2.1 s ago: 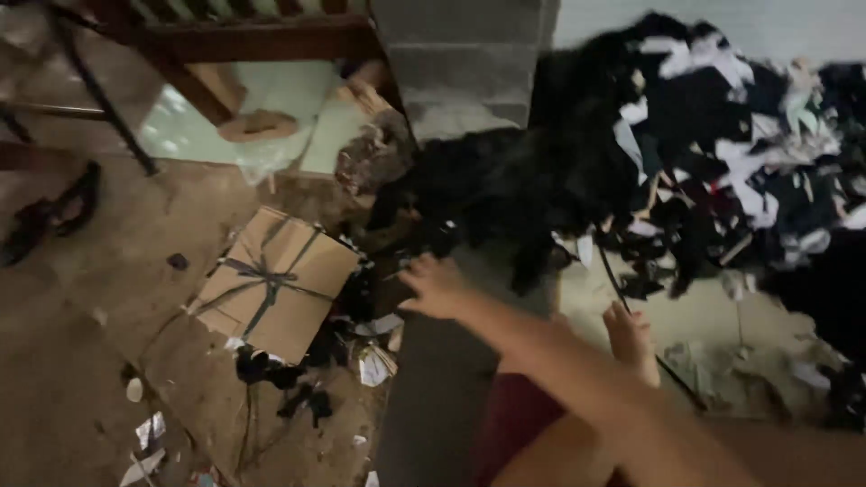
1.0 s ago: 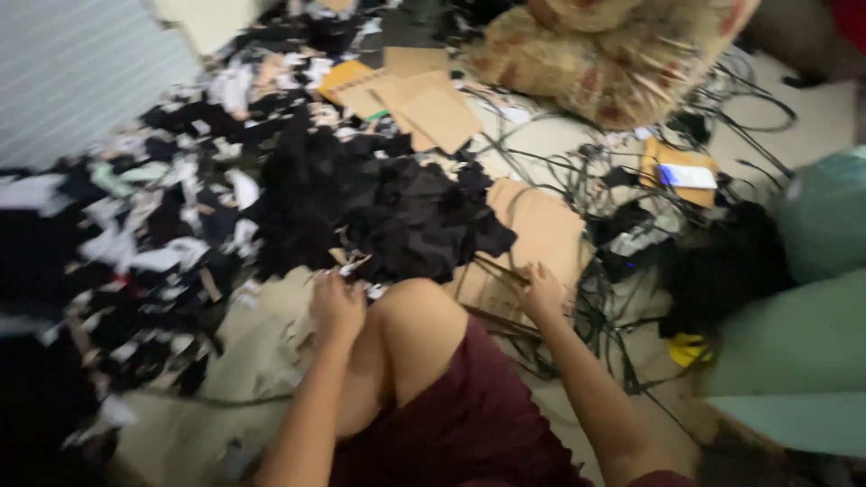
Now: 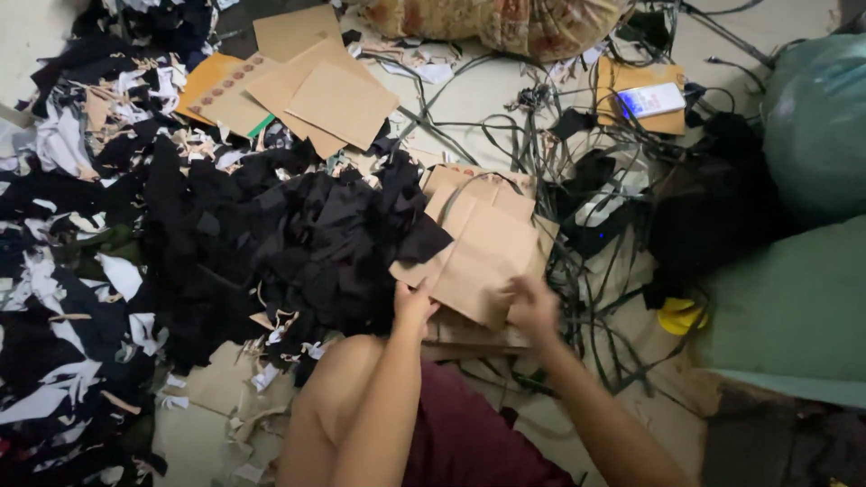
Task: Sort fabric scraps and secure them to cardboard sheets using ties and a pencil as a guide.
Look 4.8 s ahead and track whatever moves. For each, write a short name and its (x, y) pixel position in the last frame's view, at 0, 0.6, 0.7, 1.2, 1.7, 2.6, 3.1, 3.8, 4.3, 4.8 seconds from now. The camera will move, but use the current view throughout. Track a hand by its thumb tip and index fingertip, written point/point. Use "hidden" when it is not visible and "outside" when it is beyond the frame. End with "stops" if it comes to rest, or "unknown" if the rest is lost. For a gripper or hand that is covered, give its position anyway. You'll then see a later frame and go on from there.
square brown cardboard sheet: (471, 257) (444, 298) (401, 317) outside (477, 265) (490, 263) stops
long dark tie strap: (453, 199) hidden hidden hidden hidden (485, 223) (554, 206) (418, 269) (195, 469) (255, 430)
left hand: (430, 274)/(409, 275) (369, 295)/(349, 287) (312, 318)/(284, 308) outside (430, 319)/(399, 280) (518, 298)/(505, 259) (519, 296)/(506, 258) (415, 286)/(426, 279) outside outside
right hand: (517, 294)/(506, 283) (511, 287)/(517, 258) (476, 296)/(475, 257) (274, 404)/(256, 369) (513, 284)/(529, 269) (538, 236)/(537, 222) (564, 216)/(565, 219) (415, 318)/(412, 296) outside (236, 410)/(236, 418)

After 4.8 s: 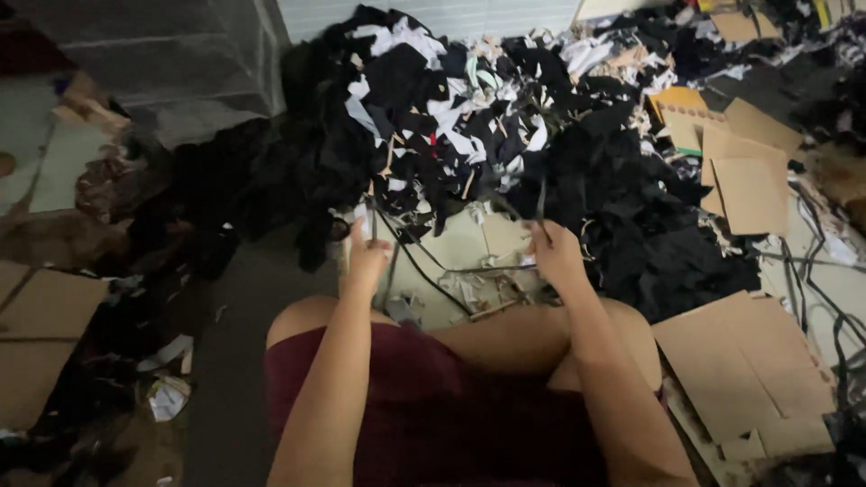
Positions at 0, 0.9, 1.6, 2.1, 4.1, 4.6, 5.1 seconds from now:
long dark tie strap: (453, 257) (298, 226) (422, 215) (431, 208) (382, 244) stops
long dark tie strap: hidden hidden hidden hidden (703, 150) (500, 210) (466, 215)
left hand: (374, 237)/(367, 221) (61, 225)/(68, 217) (318, 257)/(292, 251) (405, 227)/(398, 214) (442, 228)/(438, 210) (449, 272)/(460, 256) (471, 222)/(475, 249)
right hand: (538, 227)/(527, 231) (456, 244)/(450, 253) (527, 239)/(544, 230) (466, 235)/(465, 202) (756, 273)/(775, 275) (547, 151)/(554, 109) (454, 168)/(454, 153)

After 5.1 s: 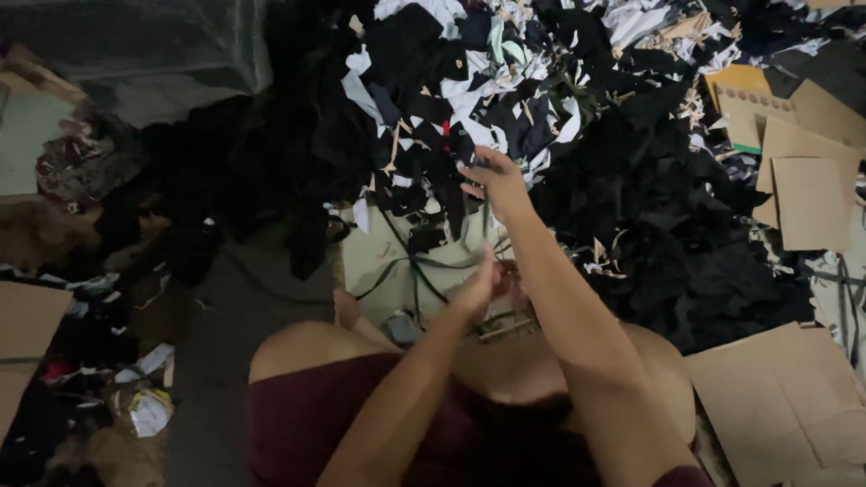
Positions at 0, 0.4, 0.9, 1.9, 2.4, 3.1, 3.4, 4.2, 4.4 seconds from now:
long dark tie strap: (486, 223) (483, 172) (428, 209) (433, 233) (431, 231) (415, 198) (423, 154) stops
left hand: (494, 243)/(494, 266) (484, 263)/(491, 296) (478, 269)/(477, 275) (467, 274)/(443, 253) (457, 272)/(452, 264) (431, 250)/(427, 240) (409, 262)/(389, 264) (463, 282)/(462, 256) (474, 283)/(474, 263)
right hand: (474, 170)/(476, 152) (477, 2)/outside (491, 234)/(496, 239) (500, 340)/(500, 331) (491, 362)/(479, 347) (494, 284)/(493, 278) (438, 319)/(439, 298) (516, 292)/(516, 273) (640, 302)/(655, 279)

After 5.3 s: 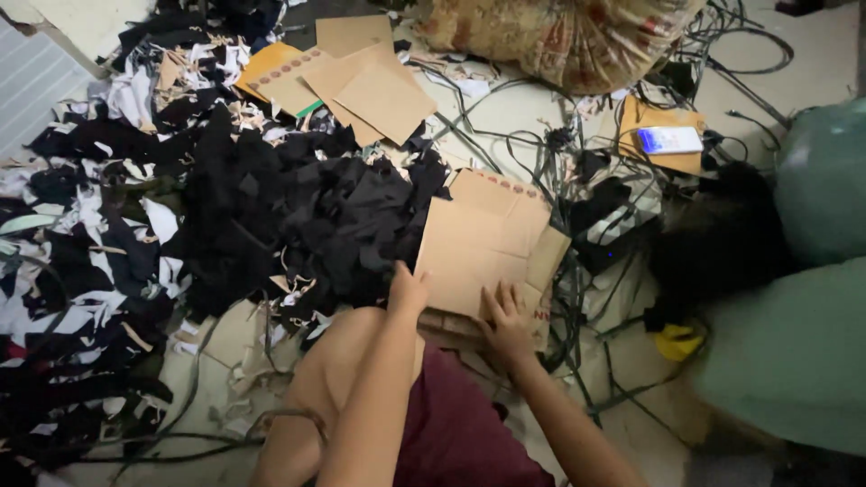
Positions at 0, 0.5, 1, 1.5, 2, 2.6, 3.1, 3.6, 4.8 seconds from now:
square brown cardboard sheet: (471, 260) (439, 224) (127, 412) (197, 321) (234, 383) (206, 394) (196, 408) stops
left hand: (431, 275)/(399, 262) (380, 272)/(366, 263) outside (146, 462)/(137, 456) (170, 445)/(162, 426) (70, 470)/(111, 460) (124, 456)/(92, 463) (134, 461)/(114, 444) (200, 458)/(153, 432)
right hand: (476, 319)/(480, 287) (498, 267)/(493, 253) (222, 369)/(220, 352) (274, 309)/(261, 304) (268, 321)/(266, 311) (268, 326)/(270, 316) (258, 350)/(272, 339) (139, 418)/(124, 424) (226, 411)/(180, 374)

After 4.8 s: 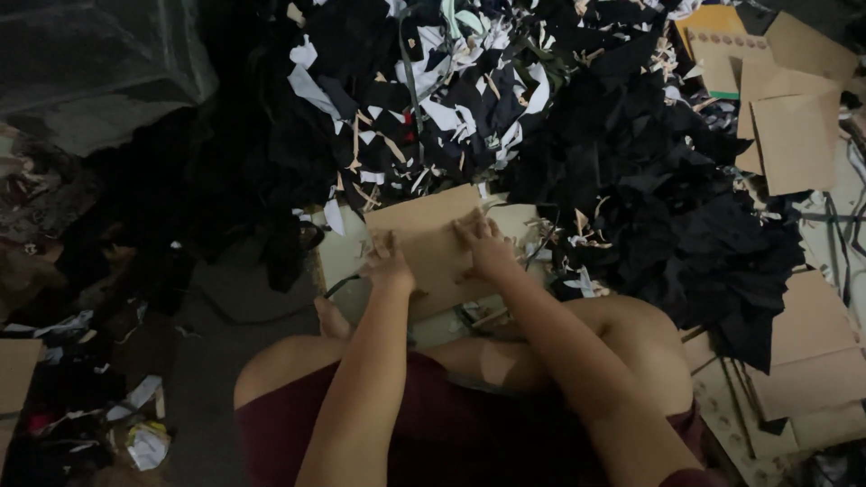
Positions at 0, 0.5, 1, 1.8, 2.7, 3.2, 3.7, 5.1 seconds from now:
left hand: (404, 288)/(390, 239) (403, 293)/(391, 236) (404, 285)/(389, 236) (397, 291)/(393, 235) (426, 310)/(419, 284) (438, 308)/(421, 286) (432, 292)/(421, 275) (473, 257)/(459, 217)
right hand: (462, 279)/(455, 223) (460, 253)/(477, 198) (463, 240)/(478, 201) (458, 299)/(448, 234) (446, 276)/(451, 257) (450, 275)/(455, 280) (441, 276)/(441, 260) (572, 175)/(591, 157)

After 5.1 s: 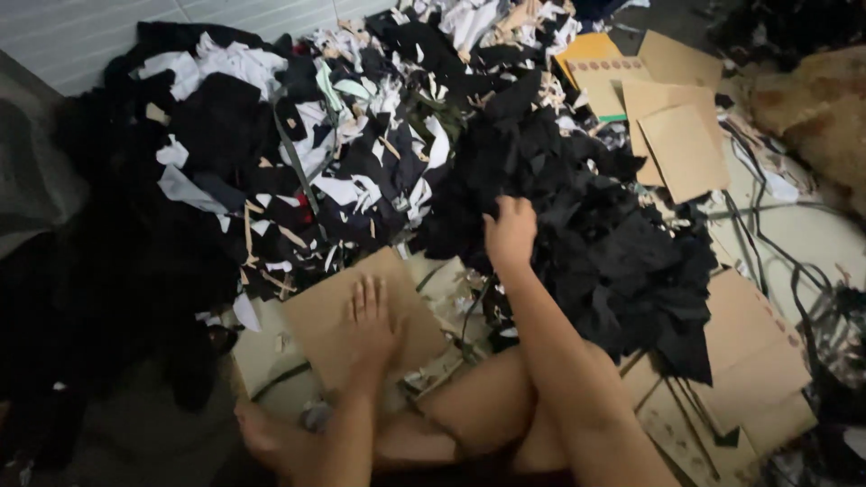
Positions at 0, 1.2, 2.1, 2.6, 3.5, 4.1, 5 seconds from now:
black fabric scrap: hidden (380, 331) (370, 340) (371, 303) (344, 302) (342, 290) (339, 295)
left hand: (405, 318)/(383, 281) (380, 319)/(370, 331) (363, 334)/(347, 332) (332, 308)/(328, 306) (352, 351)/(352, 353) (362, 326)/(341, 298) (324, 323)/(323, 308)
right hand: (485, 218)/(499, 199) (393, 322)/(395, 312) (375, 318)/(398, 303) (393, 282)/(403, 282) (411, 330)/(424, 309) (365, 323)/(357, 286) (425, 336)/(419, 318)

